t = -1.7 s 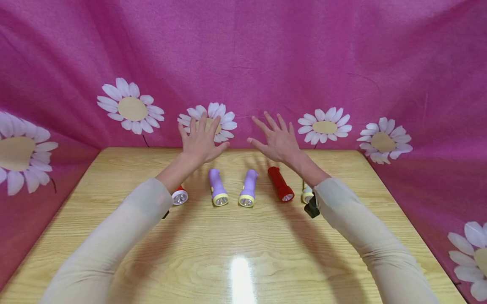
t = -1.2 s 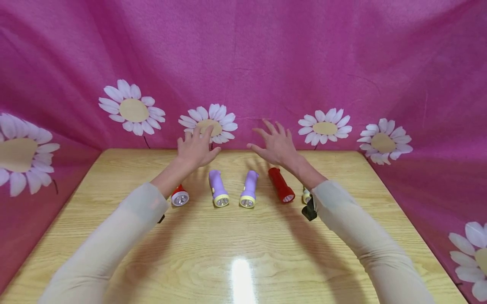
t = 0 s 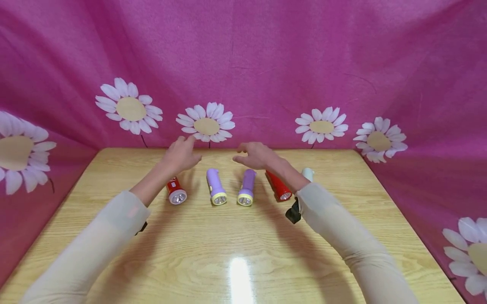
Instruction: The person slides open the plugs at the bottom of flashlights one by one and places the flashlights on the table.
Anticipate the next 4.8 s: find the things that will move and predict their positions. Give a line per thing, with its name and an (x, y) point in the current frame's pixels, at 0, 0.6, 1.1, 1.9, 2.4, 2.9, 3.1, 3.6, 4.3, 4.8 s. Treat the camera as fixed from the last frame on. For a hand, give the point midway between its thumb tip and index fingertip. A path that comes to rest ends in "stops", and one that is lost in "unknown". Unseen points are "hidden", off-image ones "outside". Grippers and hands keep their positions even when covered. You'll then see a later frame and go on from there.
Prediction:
left hand: (202, 147) (194, 149) (186, 151) (176, 158) (171, 160) (169, 164) (169, 165) (169, 168) (169, 171) (171, 173)
right hand: (238, 155) (226, 155) (216, 158) (199, 165) (191, 169) (186, 172) (185, 174) (182, 178) stops

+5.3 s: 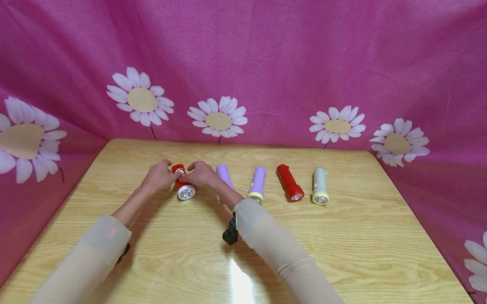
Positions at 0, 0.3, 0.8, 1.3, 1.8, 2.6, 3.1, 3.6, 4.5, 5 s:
red flashlight with white rim: (183, 182) (183, 181) (183, 181) (183, 181) (181, 177) (182, 171) (184, 169) (185, 168) stops
left hand: (181, 168) (182, 168) (182, 167) (184, 169) (182, 168) (185, 163) (186, 160) (187, 158) (187, 154) (186, 153)
right hand: (190, 174) (189, 176) (189, 175) (188, 177) (187, 173) (188, 167) (189, 164) (190, 165) (191, 162) (189, 160)

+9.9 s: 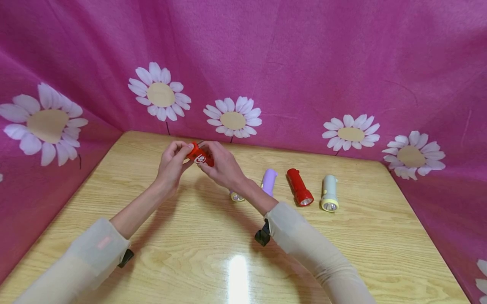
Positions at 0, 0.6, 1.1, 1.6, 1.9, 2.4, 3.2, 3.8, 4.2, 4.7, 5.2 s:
red flashlight with white rim: (200, 155) (200, 157) (201, 159) (201, 165) (201, 167) (204, 170) (201, 170) (199, 172) (199, 174) (198, 176) (198, 178)
left hand: (196, 147) (201, 150) (202, 150) (202, 153) (202, 153) (206, 153) (204, 155) (205, 158) (205, 161) (204, 163) (204, 166)
right hand: (204, 156) (205, 156) (206, 157) (204, 162) (204, 163) (208, 164) (206, 165) (206, 167) (205, 169) (204, 171) (204, 173)

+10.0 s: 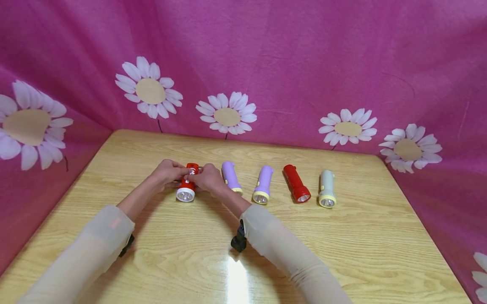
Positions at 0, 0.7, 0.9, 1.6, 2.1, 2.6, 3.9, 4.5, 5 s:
right hand: (196, 177) (195, 177) (195, 177) (198, 179) (202, 172) (214, 164) (240, 160) (238, 170) (235, 173)

